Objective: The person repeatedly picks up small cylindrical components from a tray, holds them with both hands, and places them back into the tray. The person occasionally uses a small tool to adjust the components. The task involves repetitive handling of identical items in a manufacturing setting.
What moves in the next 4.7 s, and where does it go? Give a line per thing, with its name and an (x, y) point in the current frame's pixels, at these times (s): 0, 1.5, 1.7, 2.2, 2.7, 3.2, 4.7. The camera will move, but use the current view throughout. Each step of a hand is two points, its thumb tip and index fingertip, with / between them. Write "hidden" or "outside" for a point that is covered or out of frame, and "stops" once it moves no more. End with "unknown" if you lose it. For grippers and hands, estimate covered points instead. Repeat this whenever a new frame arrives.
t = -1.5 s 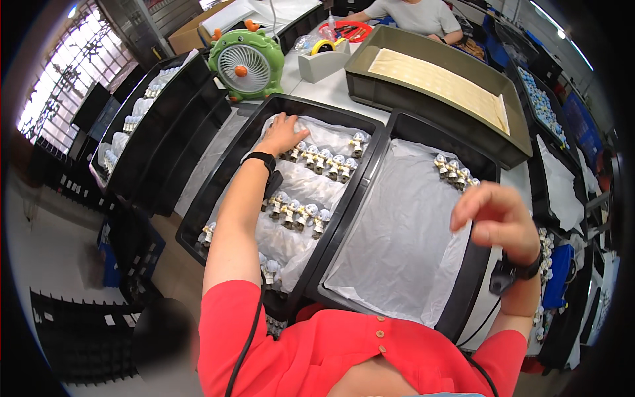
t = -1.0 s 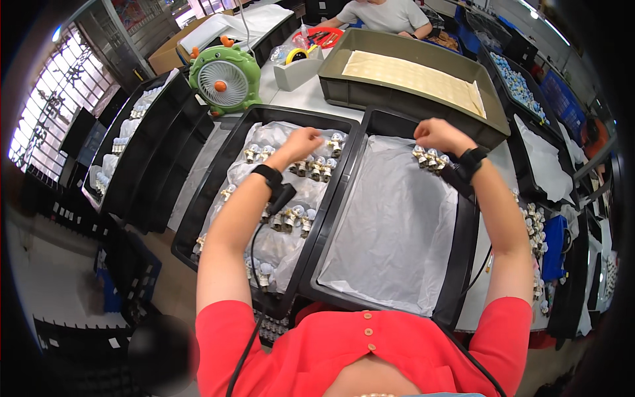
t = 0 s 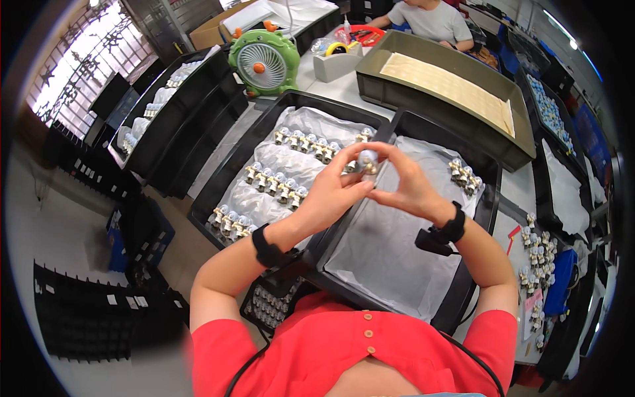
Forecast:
small white and gold figurine: (368, 164) (361, 170) (365, 172) (358, 178) (358, 175) (359, 176) (350, 132)
left hand: (370, 182)/(363, 144) (362, 182)/(358, 154) (349, 170)/(363, 159) (341, 162)/(376, 166) (340, 161)/(372, 163) (345, 164)/(370, 162) (349, 135)/(343, 129)
right hand: (370, 192)/(370, 145) (364, 201)/(371, 155) (365, 203)/(375, 157) (361, 212)/(372, 153) (361, 206)/(365, 161) (363, 206)/(366, 163) (403, 152)/(407, 131)

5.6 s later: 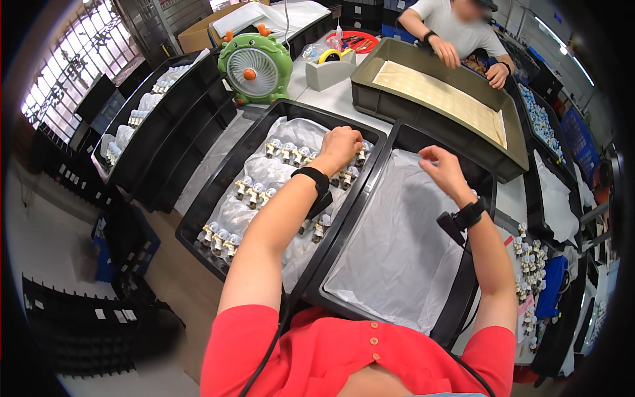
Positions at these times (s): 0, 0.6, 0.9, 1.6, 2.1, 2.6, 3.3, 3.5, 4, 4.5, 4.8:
small white and gold figurine: hidden hidden hidden (447, 180) (433, 166) (385, 184) (382, 190) (381, 188) (373, 204) (377, 194) (367, 189)
left hand: (359, 144)/(358, 140) (359, 148)/(358, 143) (359, 147)/(358, 144) (368, 157)/(365, 156) (389, 195)/(392, 177) (380, 182)/(386, 161) (383, 188)/(377, 165) (369, 174)/(382, 164) (355, 168)/(388, 195) (356, 168)/(390, 178) (349, 164)/(370, 169)
right hand: (422, 162)/(423, 154) (415, 175)/(413, 167) (414, 177)/(413, 168) (448, 179)/(449, 168) (430, 170)/(428, 149) (381, 204)/(387, 162) (378, 210)/(388, 163) (378, 215)/(395, 162) (368, 232)/(394, 166) (376, 224)/(398, 155) (382, 207)/(387, 161)

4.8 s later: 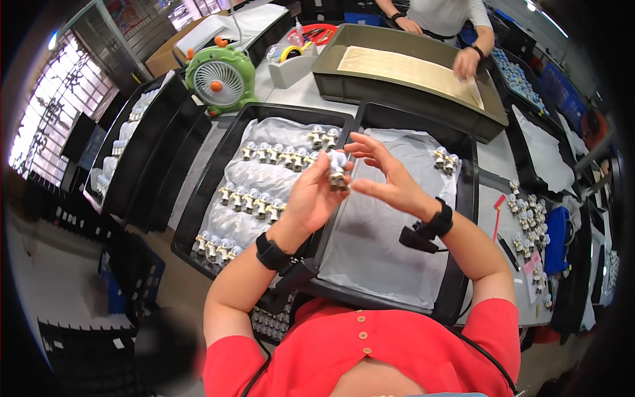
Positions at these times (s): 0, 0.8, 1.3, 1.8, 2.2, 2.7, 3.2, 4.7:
small white and gold figurine: (337, 170) (295, 128) (311, 133) stops
small white and gold figurine: (440, 157) (434, 149) (382, 166) (363, 147) (361, 166) (360, 175) (350, 179) (296, 128)
left hand: (318, 150)/(340, 151) (296, 132)/(289, 125) (312, 132)/(306, 125) (319, 125)/(316, 115) (364, 170)/(359, 149) (343, 169)/(358, 165) (333, 161)/(368, 165) (292, 129)/(290, 124)
right hand: (356, 185)/(355, 140) (436, 167)/(430, 148) (392, 184)/(377, 153) (364, 175)/(375, 112) (359, 190)/(369, 124) (352, 208)/(373, 136) (351, 215)/(362, 141) (402, 170)/(398, 153)

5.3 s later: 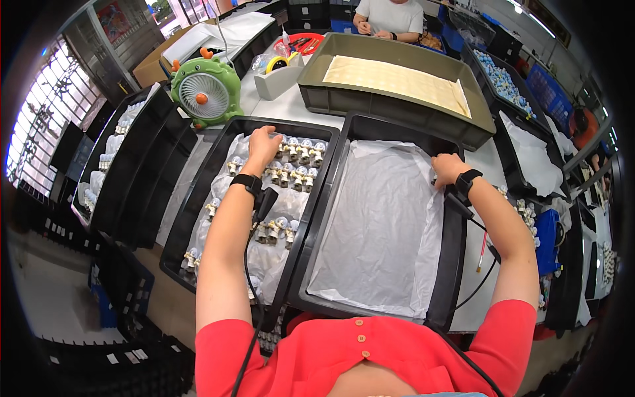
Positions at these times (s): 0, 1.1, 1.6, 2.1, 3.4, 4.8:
small white and gold figurine: (436, 174) (329, 192) (325, 196) (330, 202) (358, 225) (349, 226)
slim black craft knife: (498, 260) (498, 260) (498, 260) (498, 260) hidden (390, 221)
left hand: (280, 136)/(273, 129) (336, 204)/(321, 170) (326, 198)/(318, 172) (332, 203)/(325, 182) (352, 225)/(349, 196) (349, 223)/(349, 195)
right hand: (439, 190)/(437, 169) (339, 216)/(343, 147) (338, 218)/(334, 170) (346, 195)/(344, 190) (410, 206)/(399, 200) (392, 232)/(375, 209)

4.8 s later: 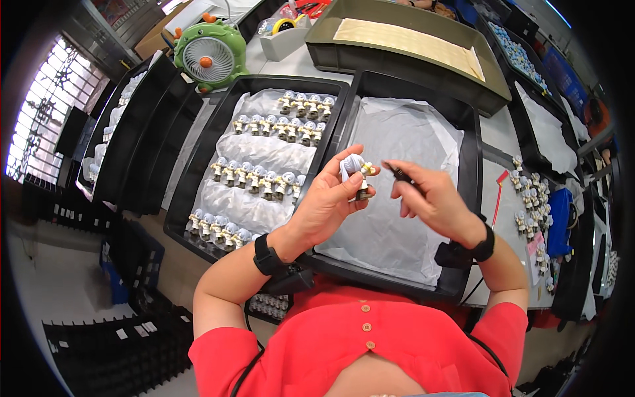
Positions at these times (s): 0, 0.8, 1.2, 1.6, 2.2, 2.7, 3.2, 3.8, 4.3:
small white and gold figurine: (358, 176) (354, 173) (354, 172) (354, 172) (355, 172) (356, 172) (360, 171) (346, 166) (347, 170)
slim black craft knife: (403, 178) (392, 184) (393, 184) (393, 184) (393, 184) (396, 185) (517, 178) (513, 197) (507, 217)
left hand: (359, 175)/(359, 148) (352, 168)/(357, 148) (352, 167)/(358, 149) (352, 166)/(359, 150) (351, 167)/(360, 148) (351, 167)/(360, 149) (356, 168)/(365, 144) (315, 141)/(354, 139) (326, 142)/(359, 137)
right hand: (404, 188)/(387, 163) (392, 196)/(372, 167) (393, 195)/(372, 165) (393, 194)/(372, 164) (394, 194)/(372, 164) (396, 189)/(376, 161) (513, 179)/(515, 169) (467, 141)/(452, 140) (350, 195)/(358, 125)

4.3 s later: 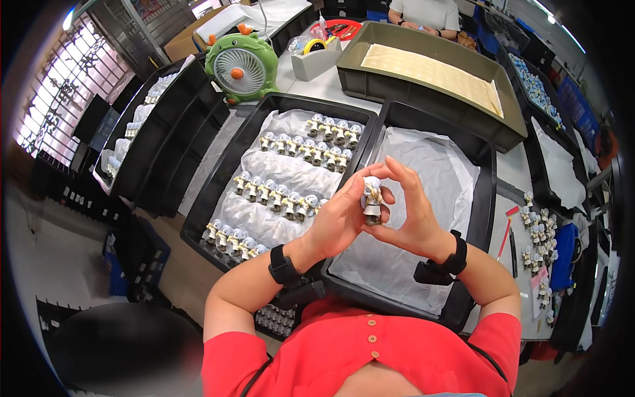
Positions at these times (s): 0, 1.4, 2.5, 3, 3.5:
small white and gold figurine: (372, 199) (371, 200) (375, 188) (343, 156) (299, 118)
left hand: (355, 171)/(385, 168) (350, 174)/(386, 179) (357, 170)/(387, 172) (335, 142)/(340, 146) (305, 116)/(293, 111)
right hand: (371, 223)/(388, 159) (370, 221)/(381, 162) (371, 221)/(374, 165) (374, 214)/(375, 170) (376, 213)/(371, 184)

